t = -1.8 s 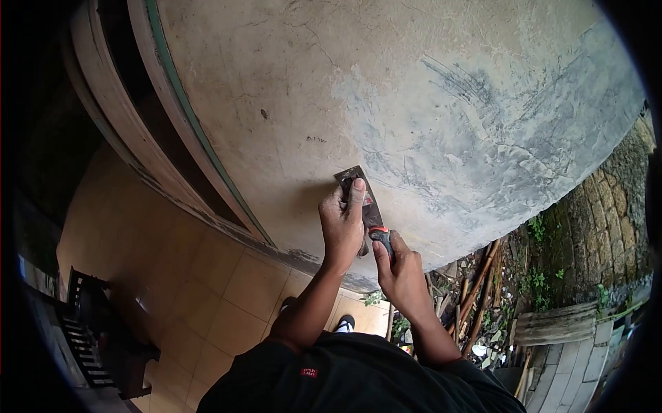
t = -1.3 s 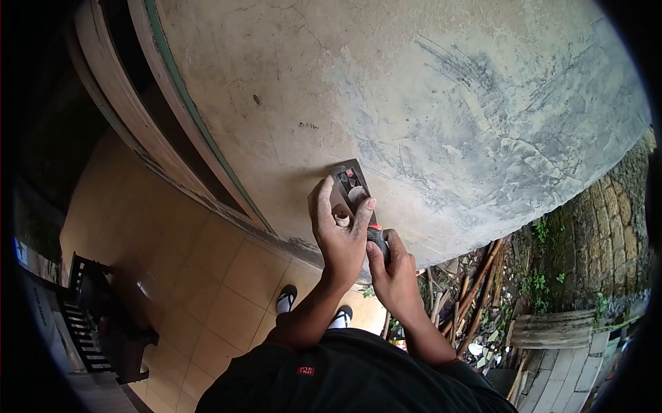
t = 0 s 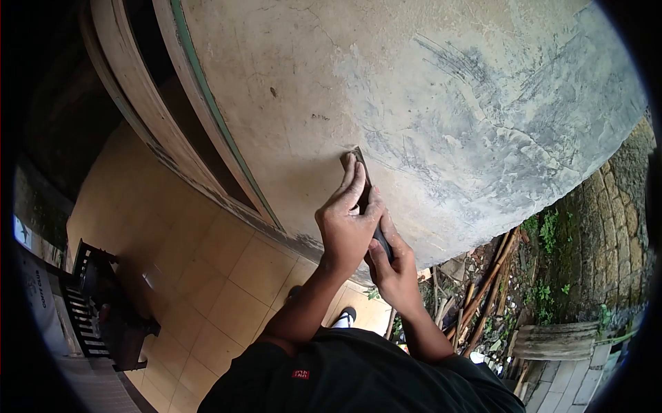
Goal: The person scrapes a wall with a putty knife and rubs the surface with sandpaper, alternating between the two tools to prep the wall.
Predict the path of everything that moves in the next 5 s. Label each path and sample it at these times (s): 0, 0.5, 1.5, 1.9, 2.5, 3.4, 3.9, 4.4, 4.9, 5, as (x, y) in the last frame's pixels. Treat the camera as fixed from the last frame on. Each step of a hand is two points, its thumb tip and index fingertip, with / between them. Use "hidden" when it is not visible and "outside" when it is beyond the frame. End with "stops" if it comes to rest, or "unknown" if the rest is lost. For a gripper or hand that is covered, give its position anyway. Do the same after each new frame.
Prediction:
putty knife with black and red handle: (370, 206) (382, 216) (402, 219) (384, 211) (377, 208) (373, 208) (381, 207) (385, 209) (374, 211) (386, 208)
piece of sandpaper: (356, 210) (365, 220) (377, 219) (378, 195) (348, 189) (343, 187) (343, 181) (348, 183) (338, 179) (348, 183)
left hand: (372, 193)/(361, 163) (387, 205)/(375, 173) (383, 213)/(369, 186) (394, 193)/(363, 161) (369, 179)/(358, 191) (363, 171)/(360, 186) (358, 164)/(360, 181) (364, 165)/(365, 178) (355, 162)/(352, 184) (360, 163)/(360, 181)
right hand: (372, 243)/(377, 215) (383, 255)/(392, 226) (408, 249)/(406, 216) (387, 246)/(385, 216) (385, 249)/(384, 218) (387, 245)/(384, 205) (394, 260)/(395, 206) (400, 254)/(393, 203) (378, 270)/(373, 267) (395, 263)/(389, 262)

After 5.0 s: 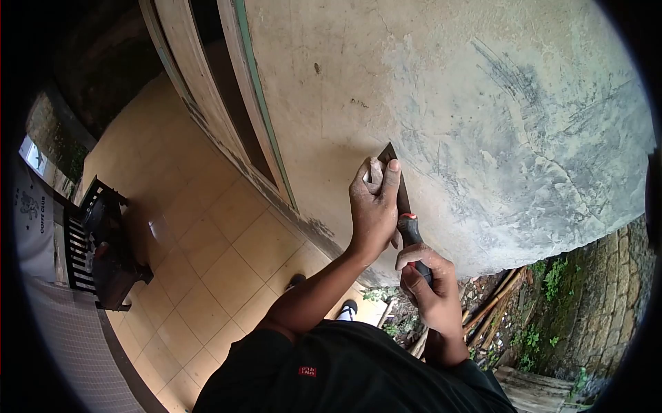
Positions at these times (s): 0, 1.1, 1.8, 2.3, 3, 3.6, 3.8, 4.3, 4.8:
putty knife with black and red handle: (405, 212) (396, 213) (396, 211) (395, 209) (416, 215) (397, 202) (412, 223) (396, 196) (401, 209)
piece of sandpaper: (373, 177) (366, 173) (369, 171) (366, 171) (390, 176) (371, 160) (389, 178) (375, 157) (381, 166)
left hand: (390, 160)/(386, 178) (387, 159)/(386, 177) (389, 157)/(389, 172) (387, 157)/(384, 174) (417, 165)/(403, 181) (395, 147)/(390, 163) (411, 163)/(402, 178) (399, 147)/(389, 154) (403, 159)/(394, 174)
right hand: (401, 270)/(395, 268) (391, 267)/(383, 263) (388, 262)/(384, 259) (389, 264)/(384, 258) (428, 254)/(424, 215) (400, 238)/(405, 202) (411, 258)/(412, 217) (398, 229)/(402, 194) (396, 250)/(403, 209)

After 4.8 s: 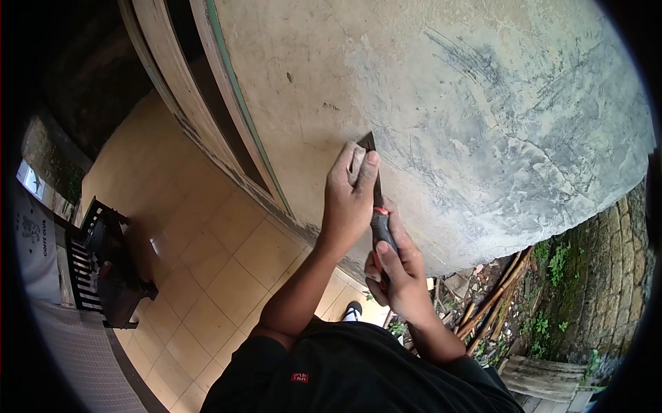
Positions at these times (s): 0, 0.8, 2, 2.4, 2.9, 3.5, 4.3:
putty knife with black and red handle: (379, 205) (385, 215) (363, 186) (376, 201) (335, 171) (373, 217) (325, 214)
piece of sandpaper: (356, 165) (366, 172) (337, 143) (350, 155) (316, 128) (302, 205) (310, 183)
left hand: (376, 157)/(370, 172) (386, 159)/(375, 176) (355, 131)/(352, 149) (367, 140)/(368, 155) (328, 119)/(329, 127) (316, 205)/(313, 211) (330, 173)/(328, 182)
right hand: (376, 246)/(383, 205) (378, 255)/(387, 209) (360, 228)/(371, 187) (372, 238)/(382, 198) (330, 198)/(340, 173) (368, 230)/(363, 231) (304, 242)/(317, 229)

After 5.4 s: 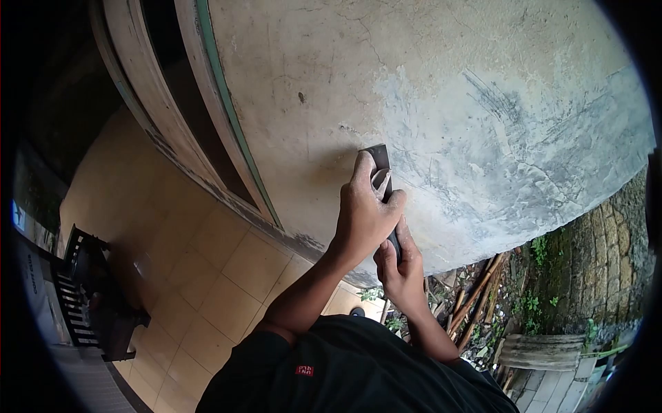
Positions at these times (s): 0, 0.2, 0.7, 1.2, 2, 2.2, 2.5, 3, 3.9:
putty knife with black and red handle: (388, 201) (389, 200) (394, 209) (374, 188) (386, 201) (372, 190) (372, 186) (391, 204) (388, 187)
piece of sandpaper: (380, 183) (382, 184) (390, 203) (366, 178) (380, 194) (364, 180) (363, 174) (383, 192) (374, 173)
left hand: (392, 193)/(379, 174) (398, 189)/(381, 170) (399, 211)/(387, 199) (381, 190)/(368, 177) (394, 201)/(377, 181) (383, 188)/(363, 168) (381, 184)/(364, 163) (395, 199)/(385, 185) (396, 179)/(388, 173)
right hand: (385, 246)/(395, 214) (384, 246)/(394, 217) (387, 251)/(398, 219) (372, 231)/(384, 203) (384, 247)/(393, 215) (377, 235)/(385, 205) (370, 232)/(382, 203) (389, 248)/(399, 221) (392, 234)/(395, 200)

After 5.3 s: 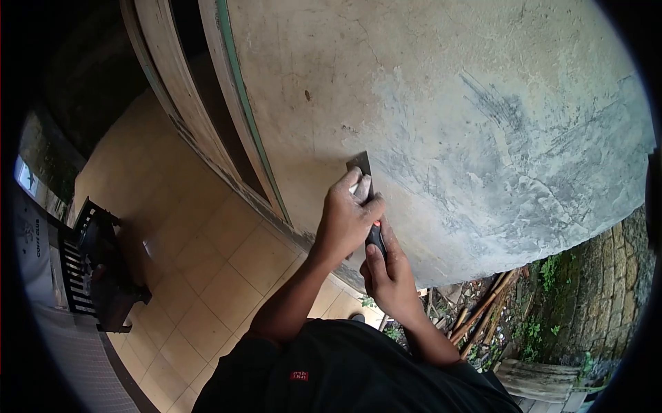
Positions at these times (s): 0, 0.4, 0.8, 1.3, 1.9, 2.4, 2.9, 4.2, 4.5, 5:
putty knife with black and red handle: (373, 217) (374, 214) (364, 204) (377, 219) (393, 228) (416, 230) (419, 238) (406, 283) (382, 300) (386, 339)
piece of sandpaper: (360, 190) (361, 186) (351, 173) (367, 188) (383, 194) (406, 195) (401, 242) (369, 163) (371, 123) (377, 112)
left hand: (377, 194)/(368, 191) (376, 188)/(369, 188) (370, 178)/(358, 182) (384, 193)/(374, 195) (397, 195)/(386, 199) (426, 196)/(413, 204) (423, 213)/(413, 229) (369, 166)/(377, 163) (368, 118)/(375, 119) (366, 124)/(376, 120)
right hand: (368, 251)/(377, 219) (368, 244)/(376, 215) (361, 240)/(372, 208) (367, 246)/(377, 214) (385, 262)/(394, 225) (404, 274)/(422, 225) (421, 277)/(423, 235) (400, 320)/(415, 291) (370, 335)/(390, 309) (369, 374)/(393, 348)

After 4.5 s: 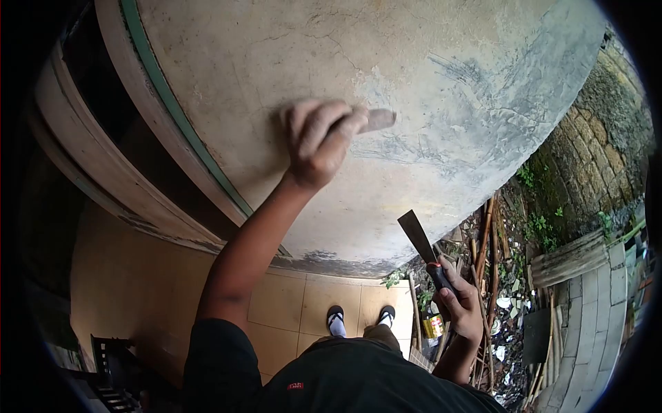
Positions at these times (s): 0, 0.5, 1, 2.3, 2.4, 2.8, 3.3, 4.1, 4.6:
putty knife with black and red handle: (430, 260) (454, 286) (450, 303) (459, 307) (453, 303) (420, 300) (438, 299) (493, 310) (498, 312)
piece of sandpaper: (362, 122) (363, 111) (352, 185) (336, 124) (320, 151) (241, 155) (353, 130) (388, 160) (390, 162)
left hand: (356, 119)/(365, 117) (354, 125)/(369, 118) (342, 183)/(356, 181) (345, 131)/(326, 108) (339, 154)/(314, 132) (256, 146)/(251, 135) (374, 146)/(361, 114) (402, 174)/(404, 152) (403, 169)/(406, 147)
right hand: (440, 291)/(440, 263) (461, 319)/(463, 289) (456, 334)/(459, 304) (464, 340)/(469, 309) (458, 337)/(462, 304) (431, 331)/(431, 297) (447, 332)/(444, 301) (502, 335)/(501, 309) (506, 337)/(507, 312)

